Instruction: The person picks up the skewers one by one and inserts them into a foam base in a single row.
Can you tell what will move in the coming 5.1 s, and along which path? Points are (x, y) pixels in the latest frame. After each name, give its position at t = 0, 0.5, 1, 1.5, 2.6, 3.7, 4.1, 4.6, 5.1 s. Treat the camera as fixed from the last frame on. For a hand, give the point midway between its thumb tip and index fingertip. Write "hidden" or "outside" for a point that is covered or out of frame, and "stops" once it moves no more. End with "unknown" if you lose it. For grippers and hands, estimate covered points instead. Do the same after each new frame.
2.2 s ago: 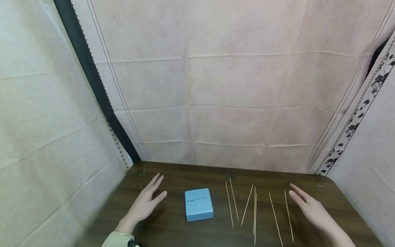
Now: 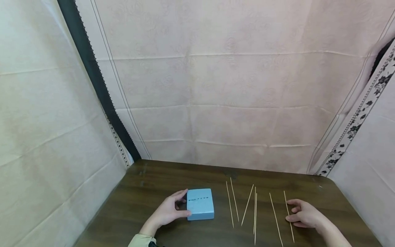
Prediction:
thin wooden skewer: (289, 217) (290, 217) (291, 218) (292, 217) (293, 212) (282, 197) (271, 188) (254, 180) (233, 176)

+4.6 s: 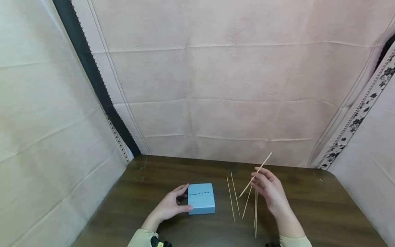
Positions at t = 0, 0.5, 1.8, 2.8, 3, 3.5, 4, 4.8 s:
thin wooden skewer: (256, 175) (234, 171) (200, 179) (194, 180) (193, 180) (190, 180) (191, 180) (191, 184)
right hand: (253, 171) (232, 169) (196, 179) (191, 181) (190, 181) (187, 181) (189, 182) (188, 187)

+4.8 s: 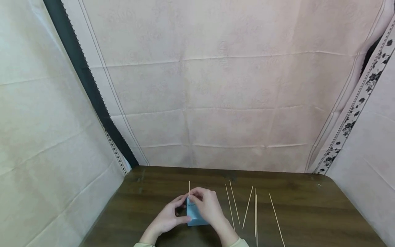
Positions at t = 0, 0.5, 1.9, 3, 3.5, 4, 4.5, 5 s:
right hand: (187, 195) (189, 195) (214, 196) (255, 204) (267, 207) (272, 208) (275, 212) (271, 211)

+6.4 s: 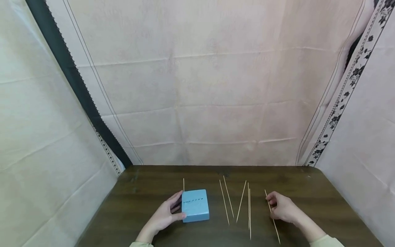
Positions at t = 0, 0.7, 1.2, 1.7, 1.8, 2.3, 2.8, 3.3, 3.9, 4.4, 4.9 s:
thin wooden skewer: (272, 216) (273, 217) (271, 210) (256, 192) (253, 191) (238, 185) (225, 181) (215, 179) (205, 180) (204, 179) (199, 182)
right hand: (269, 207) (269, 206) (267, 203) (254, 184) (251, 182) (238, 178) (225, 175) (215, 175) (205, 173) (203, 175) (198, 178)

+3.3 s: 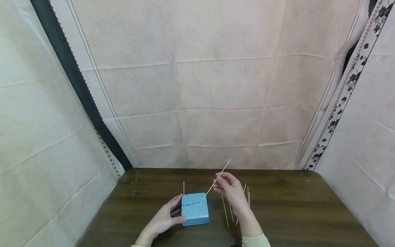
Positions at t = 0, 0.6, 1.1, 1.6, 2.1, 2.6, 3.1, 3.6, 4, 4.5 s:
thin wooden skewer: (215, 181) (205, 183) (204, 182) (199, 184) (195, 185) (194, 186) (189, 190) (188, 190) stops
right hand: (215, 177) (205, 176) (203, 177) (198, 180) (193, 183) (190, 184) (186, 189) (186, 189) (184, 191) (184, 193)

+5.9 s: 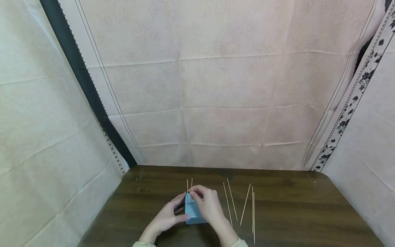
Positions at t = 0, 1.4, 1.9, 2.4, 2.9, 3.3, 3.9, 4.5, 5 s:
right hand: (188, 192) (201, 191) (220, 191) (240, 200) (253, 206) (252, 208) (253, 209) stops

